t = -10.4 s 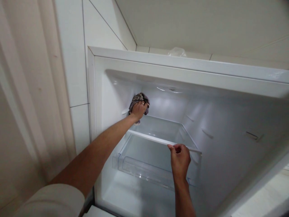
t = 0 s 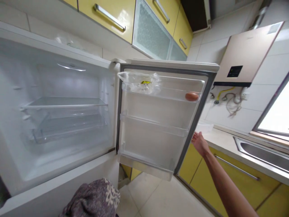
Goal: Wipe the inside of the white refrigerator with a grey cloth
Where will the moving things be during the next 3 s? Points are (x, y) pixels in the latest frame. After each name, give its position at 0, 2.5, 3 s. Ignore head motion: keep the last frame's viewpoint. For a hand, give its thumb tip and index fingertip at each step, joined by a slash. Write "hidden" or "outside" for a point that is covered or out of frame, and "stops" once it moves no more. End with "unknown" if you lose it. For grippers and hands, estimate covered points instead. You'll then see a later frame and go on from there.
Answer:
white refrigerator door: (162, 119) (58, 92) (72, 100)
right hand: (198, 129)/(191, 133) outside outside

